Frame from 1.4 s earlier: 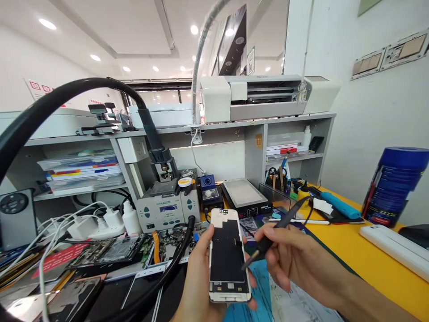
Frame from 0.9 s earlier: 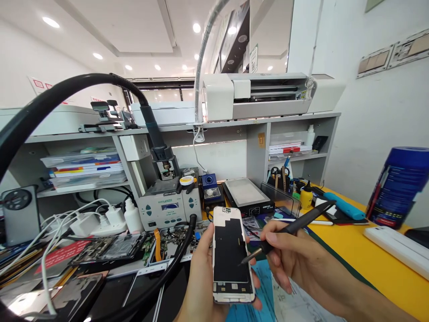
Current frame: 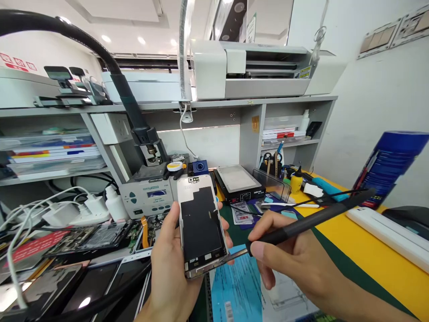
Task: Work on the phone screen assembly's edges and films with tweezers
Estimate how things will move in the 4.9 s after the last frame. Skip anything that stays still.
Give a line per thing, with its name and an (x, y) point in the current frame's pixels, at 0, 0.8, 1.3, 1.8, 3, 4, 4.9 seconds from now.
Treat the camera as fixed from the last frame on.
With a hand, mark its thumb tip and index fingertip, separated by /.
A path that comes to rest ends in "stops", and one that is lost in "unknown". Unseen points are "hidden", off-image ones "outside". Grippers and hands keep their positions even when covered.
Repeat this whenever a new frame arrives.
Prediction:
phone screen assembly: (201, 224) (201, 225) (204, 226) (152, 212) (126, 207) (93, 206) (90, 205)
black soldering iron: (292, 231) (295, 231) (288, 212) (289, 195) (196, 158) (187, 166) (187, 166)
left hand: (188, 207)/(221, 207) (186, 206)/(221, 207) (199, 206)/(220, 211) (151, 201)/(170, 192) (125, 197)/(144, 188) (89, 198)/(115, 186) (85, 198)/(112, 185)
right hand: (251, 241)/(252, 243) (249, 245)/(252, 243) (263, 210)/(264, 223) (248, 198)/(249, 204) (198, 162)/(202, 159) (192, 177)/(196, 175) (168, 160)/(172, 156)

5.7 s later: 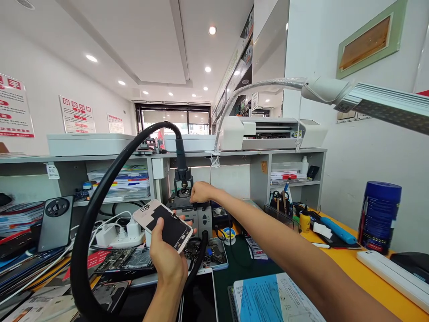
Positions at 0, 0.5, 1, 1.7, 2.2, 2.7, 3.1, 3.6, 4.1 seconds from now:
phone screen assembly: (164, 225) (163, 226) (165, 225) (220, 233) (236, 239) (240, 236) (240, 234) (237, 236) (236, 235)
left hand: (165, 220)/(174, 212) (164, 220)/(173, 212) (164, 217)/(176, 209) (216, 219)/(228, 220) (239, 235)/(243, 231) (257, 253)/(255, 243) (267, 258)/(262, 244) (260, 259)/(260, 249) (251, 246)/(252, 243)
right hand: (188, 194)/(190, 190) (191, 181)/(193, 180) (199, 167)/(199, 168) (267, 249)/(272, 253) (266, 275)/(272, 276) (267, 266)/(273, 271) (268, 270)/(273, 277) (267, 269)/(272, 280) (268, 262)/(275, 271)

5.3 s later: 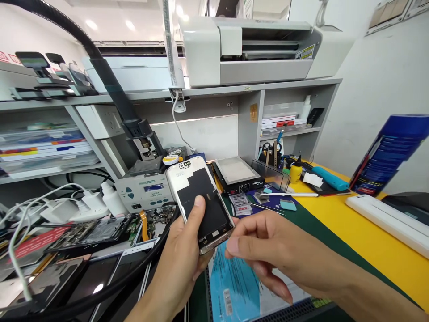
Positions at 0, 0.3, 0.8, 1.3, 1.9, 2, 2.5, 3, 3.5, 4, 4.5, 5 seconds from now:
phone screen assembly: (200, 203) (201, 205) (195, 203) (186, 198) (173, 191) (172, 191) (169, 188) (205, 197) (208, 202) (207, 203) (200, 202) (192, 199)
left hand: (212, 197)/(222, 227) (209, 196)/(209, 223) (195, 197)/(214, 210) (185, 195)/(211, 216) (175, 195)/(201, 214) unknown
right hand: (225, 244)/(232, 259) (229, 237)/(234, 251) (226, 251)/(237, 263) (225, 269)/(238, 269) (223, 262)/(236, 265) (225, 266)/(238, 265) (234, 245)/(241, 258) (234, 246)/(238, 259) (237, 236)/(244, 245) (241, 237)/(249, 241) (243, 227)/(255, 235) (241, 216)/(244, 237)

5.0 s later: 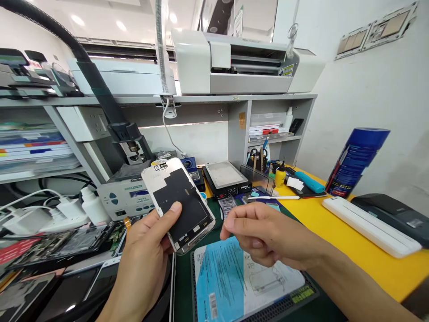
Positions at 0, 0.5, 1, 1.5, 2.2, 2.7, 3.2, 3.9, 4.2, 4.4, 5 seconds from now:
phone screen assembly: (179, 204) (176, 203) (176, 205) (172, 201) (174, 207) (171, 205) (169, 204) (170, 203) (175, 202) (173, 203) (166, 203)
left hand: (187, 203)/(181, 219) (181, 203)/(181, 207) (177, 203)/(187, 195) (174, 205)/(182, 218) (178, 209)/(183, 211) (175, 204)/(176, 210) (171, 204)/(174, 206) (172, 206)/(180, 211) (177, 203)/(188, 207) (174, 202)/(186, 211) (166, 199)/(176, 210)
right hand: (226, 220)/(228, 240) (225, 252)/(230, 257) (228, 255)/(235, 262) outside (233, 226)/(242, 232) (236, 217)/(246, 223) (239, 211)/(250, 218) (238, 209)/(251, 216) (236, 211)/(247, 220) (233, 218)/(245, 227) (222, 241)/(232, 253)

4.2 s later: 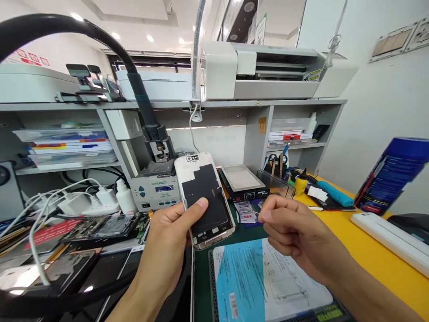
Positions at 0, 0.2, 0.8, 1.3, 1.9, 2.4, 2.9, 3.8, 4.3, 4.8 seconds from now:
phone screen assembly: (204, 199) (203, 199) (197, 198) (194, 187) (190, 185) (192, 187) (197, 192) (200, 197) (209, 204) (208, 201)
left hand: (207, 200)/(216, 204) (204, 199)/(213, 208) (198, 195)/(204, 206) (194, 191)/(181, 218) (188, 188)/(171, 218) (190, 192)/(175, 226) (194, 196)/(184, 228) (199, 200)/(191, 230) (208, 207)/(204, 235) (207, 205)/(206, 229)
right hand: (263, 214)/(274, 223) (261, 219)/(272, 230) (249, 241)/(259, 253) (245, 248)/(256, 259) (251, 230)/(261, 243) (254, 223)/(263, 233) (256, 219)/(265, 228) (244, 238)/(237, 232) (228, 250)/(219, 257) (238, 253)/(242, 263)

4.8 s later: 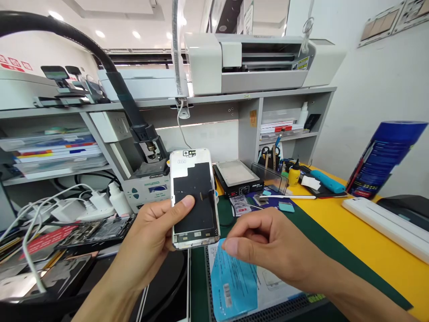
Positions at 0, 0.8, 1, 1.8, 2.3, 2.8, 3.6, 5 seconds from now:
phone screen assembly: (194, 198) (203, 192) (202, 192) (234, 198) (228, 214) (225, 226) (224, 241) (225, 246)
left hand: (194, 201)/(194, 225) (209, 197)/(212, 217) (219, 203)/(228, 213) (223, 225)/(235, 243) (193, 202)/(190, 226) (204, 214)/(208, 193) (223, 220)/(223, 232) (225, 223)/(226, 229)
right hand: (223, 246)/(230, 255) (240, 198)/(234, 209) (239, 202)/(232, 210) (256, 186)/(247, 195) (248, 199)/(244, 209) (242, 209)/(238, 220) (234, 217)/(232, 226) (239, 210)/(239, 215)

